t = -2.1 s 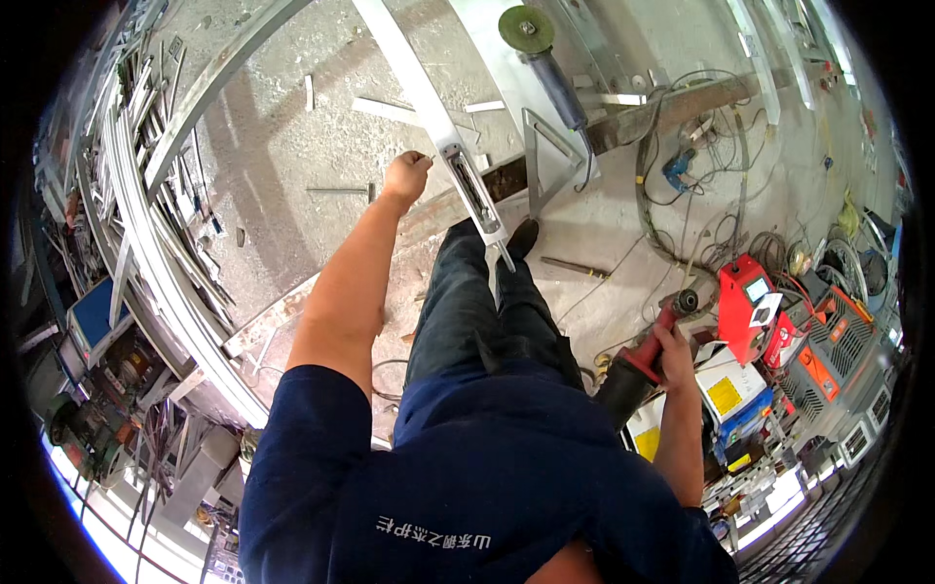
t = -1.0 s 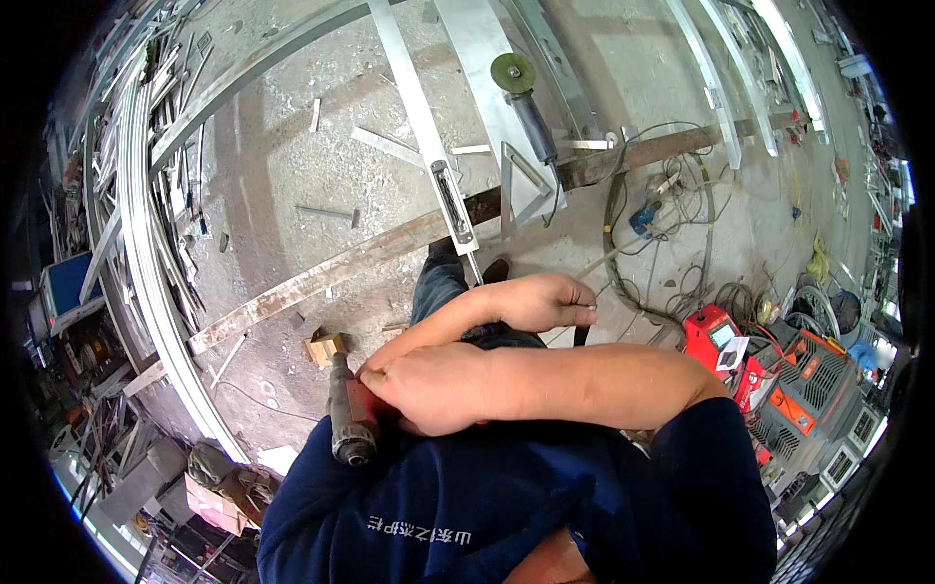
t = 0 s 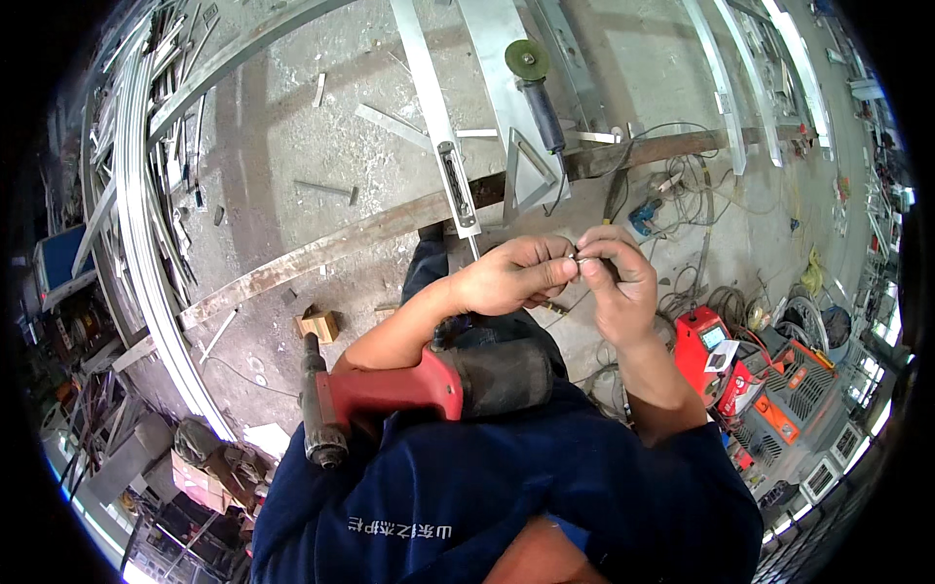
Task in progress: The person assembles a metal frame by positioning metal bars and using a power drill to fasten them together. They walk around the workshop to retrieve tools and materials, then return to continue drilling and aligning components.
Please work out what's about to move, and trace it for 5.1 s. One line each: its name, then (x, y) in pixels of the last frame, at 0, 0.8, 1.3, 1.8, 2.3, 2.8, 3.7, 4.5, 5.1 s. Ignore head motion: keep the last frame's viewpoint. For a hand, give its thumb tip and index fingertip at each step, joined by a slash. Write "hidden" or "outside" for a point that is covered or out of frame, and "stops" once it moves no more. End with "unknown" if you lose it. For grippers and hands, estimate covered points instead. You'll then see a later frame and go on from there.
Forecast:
red and grey rivet gun: (409, 388) (375, 360) (368, 356) (377, 353) (385, 364) (383, 367) (378, 360) (393, 361) (436, 420)
handful of small metal rivets: (573, 257) (503, 287) (494, 273) (514, 251) hidden hidden hidden (537, 245) hidden
left hand: (574, 267)/(564, 291) (497, 300)/(494, 307) (493, 287)/(487, 292) (520, 268)/(529, 264) (528, 294)/(530, 296) (511, 296)/(514, 298) (497, 282)/(504, 285) (533, 270)/(542, 275) (566, 365)/(550, 351)
right hand: (581, 264)/(582, 251) (460, 143)/(462, 141) (465, 152)/(467, 133) (524, 263)/(518, 238) (534, 156)/(523, 156) (449, 141)/(454, 139) (450, 151)/(446, 150) (536, 249)/(535, 231) (584, 259)/(582, 257)

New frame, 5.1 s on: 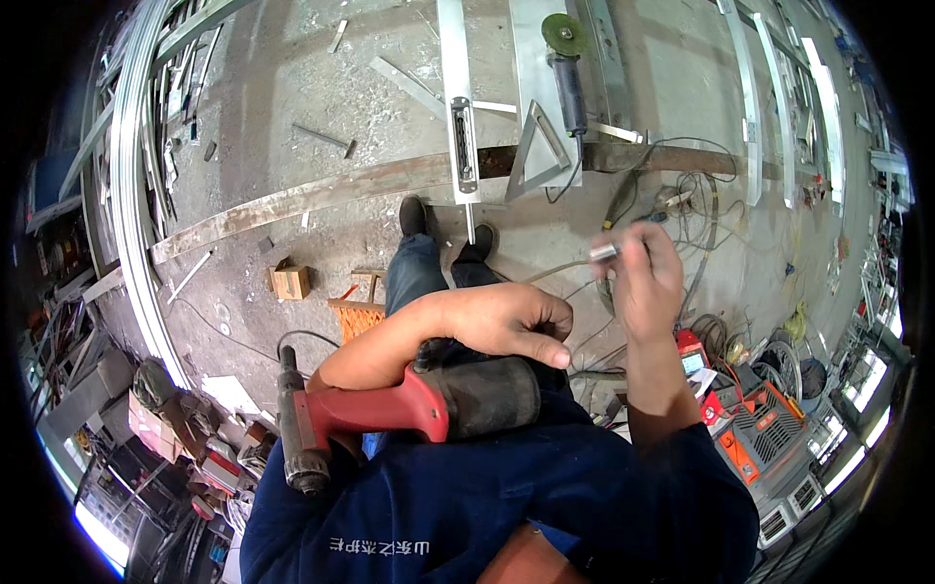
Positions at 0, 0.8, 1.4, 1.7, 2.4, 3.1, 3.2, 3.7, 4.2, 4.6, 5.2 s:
red and grey rivet gun: (397, 407) (352, 385) (345, 376) (353, 372) (349, 379) (334, 379) (333, 378) (330, 375) (323, 336) (443, 343) (552, 336)
handful of small metal rivets: hidden hidden (524, 308) (530, 327) hidden hidden hidden hidden hidden hidden hidden
left hand: (566, 366)/(546, 347) (506, 361)/(505, 347) (516, 305)/(527, 301) (528, 305)/(542, 290) (503, 372)/(501, 345) (480, 363)/(485, 335) (478, 362)/(486, 335) (481, 364)/(490, 339) (544, 358)/(541, 351) (547, 301)/(538, 300) (457, 206)/(484, 187)
right hand: (606, 245)/(602, 243) (480, 197)/(485, 190) (515, 316)/(522, 296) (509, 322)/(516, 309) (500, 204)/(506, 199) (466, 203)/(472, 204) (468, 202)/(474, 199) (467, 204)/(478, 188) (346, 368)/(337, 278) (418, 362)/(432, 297) (541, 315)/(544, 312)

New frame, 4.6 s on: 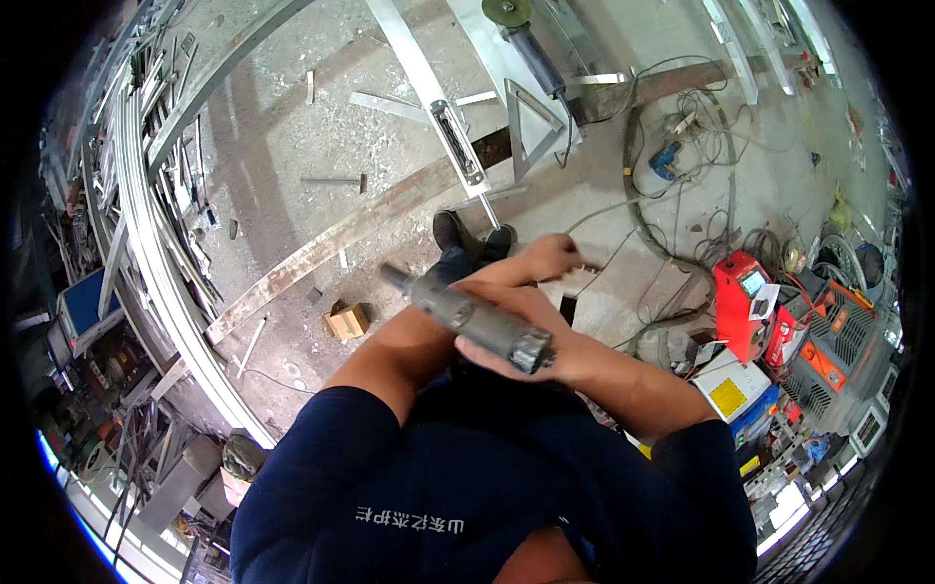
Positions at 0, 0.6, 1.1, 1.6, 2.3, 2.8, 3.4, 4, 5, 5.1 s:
red and grey rivet gun: (482, 324) (593, 289) (561, 269) (524, 245) (523, 238) (524, 237) (511, 225) (514, 224) (533, 225) (544, 223)
left hand: (582, 259)/(574, 261) (470, 201)/(488, 174) (465, 203)/(482, 183) (470, 203)/(486, 182) (470, 202)/(490, 182) (472, 202)/(491, 181) (468, 201)/(491, 164) (464, 195)/(484, 152) stops
right hand: (465, 349)/(459, 285) (575, 273)/(578, 269) (538, 252)/(545, 250) (499, 237)/(514, 227) (496, 226)/(509, 215) (496, 226)/(511, 219) (485, 215)/(500, 212) (487, 216)/(503, 214) (504, 215)/(519, 212) (511, 210)/(525, 207)

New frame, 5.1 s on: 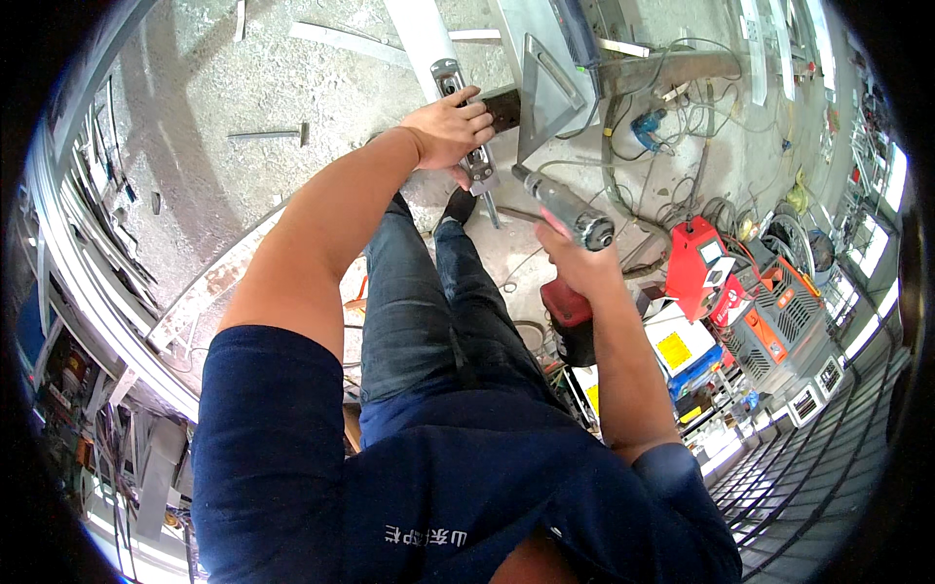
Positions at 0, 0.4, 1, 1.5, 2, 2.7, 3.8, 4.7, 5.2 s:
red and grey rivet gun: (573, 248) (583, 186) (544, 140) (539, 135) (528, 133) (525, 137) (576, 137) (546, 132) (549, 132)
right hand: (537, 229)/(546, 217) (546, 152)/(551, 135) (486, 104)/(493, 101) (482, 101)/(494, 106) (474, 104)/(482, 92) (468, 102)/(470, 87) (528, 86)/(536, 102) (497, 91)/(511, 102) (499, 96)/(505, 90)

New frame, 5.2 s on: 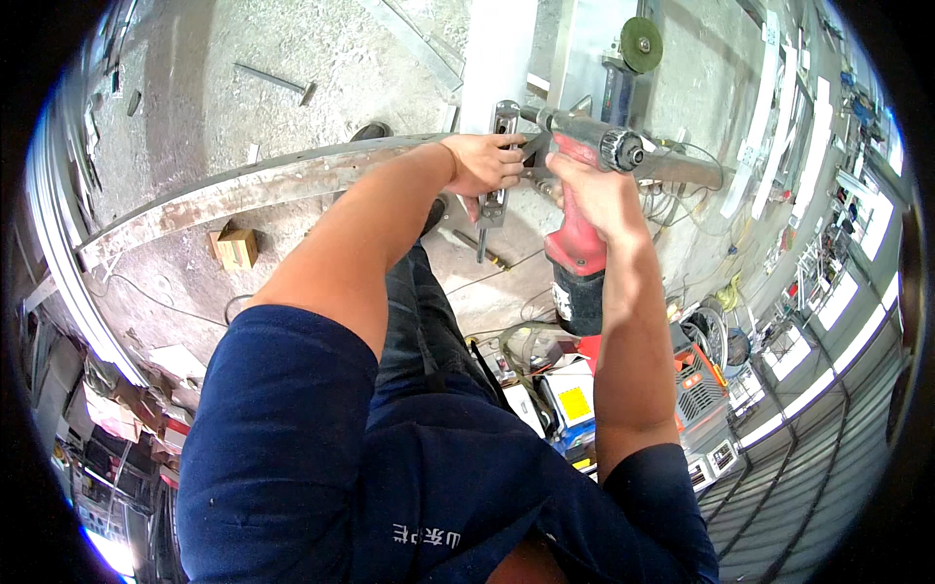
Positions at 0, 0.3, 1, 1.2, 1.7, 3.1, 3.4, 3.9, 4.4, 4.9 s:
red and grey rivet gun: (580, 207) (580, 206) (581, 210) (581, 209) (584, 209) (580, 218) (575, 214) (565, 196) (566, 197) (590, 230)
left hand: (468, 213)/(513, 175) (468, 213)/(512, 175) (470, 215)/(513, 175) (472, 215)/(512, 175) (471, 214)/(514, 175) (515, 117)/(525, 109) (519, 122)/(533, 92) (513, 161)/(474, 140) stops
right hand: (555, 161)/(556, 155) (554, 152)/(557, 146) (557, 155)/(559, 144) (555, 154)/(559, 140) (562, 156)/(565, 159) (559, 165)/(565, 154) (553, 158)/(560, 150) (537, 148)/(543, 137) (536, 147)/(545, 133) (574, 177)/(581, 165)

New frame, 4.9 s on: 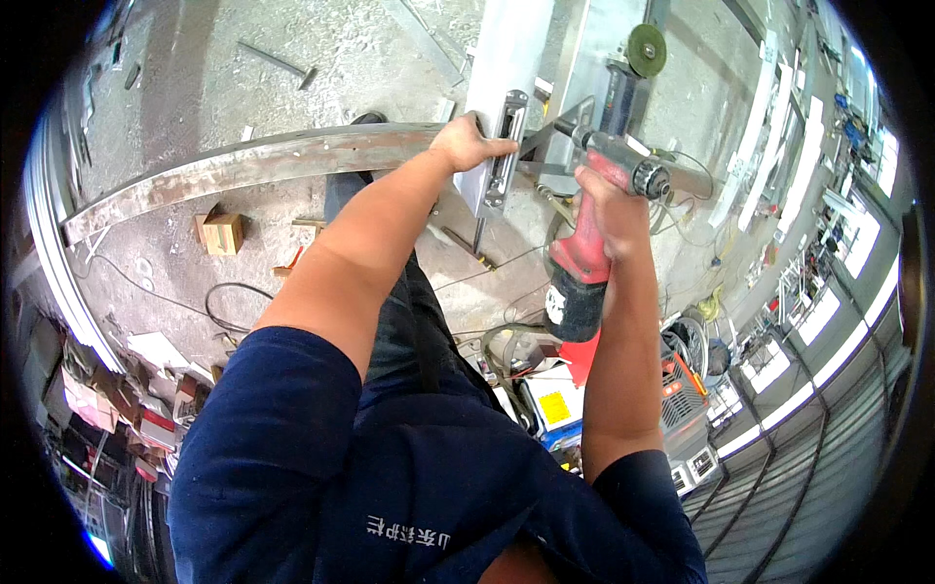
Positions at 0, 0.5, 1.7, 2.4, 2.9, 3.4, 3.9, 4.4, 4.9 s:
red and grey rivet gun: (592, 222) (589, 278) (534, 300) (534, 299) (525, 291) (521, 280) (520, 279) (540, 340) (556, 397)
left hand: (513, 148)/(477, 130) (506, 144)/(479, 126) (481, 208)/(493, 201) (479, 207)/(489, 201) (484, 186)/(484, 165) (505, 168)/(468, 157) (504, 168)/(468, 158) (494, 169)/(462, 157) (487, 184)/(464, 168)
right hand: (579, 169)/(585, 159) (574, 240)/(579, 227) (513, 269)/(519, 254) (514, 267)/(520, 251) (504, 263)/(510, 249) (498, 257)/(507, 238) (498, 258)/(503, 248) (525, 312)/(533, 299) (555, 381)/(558, 363)

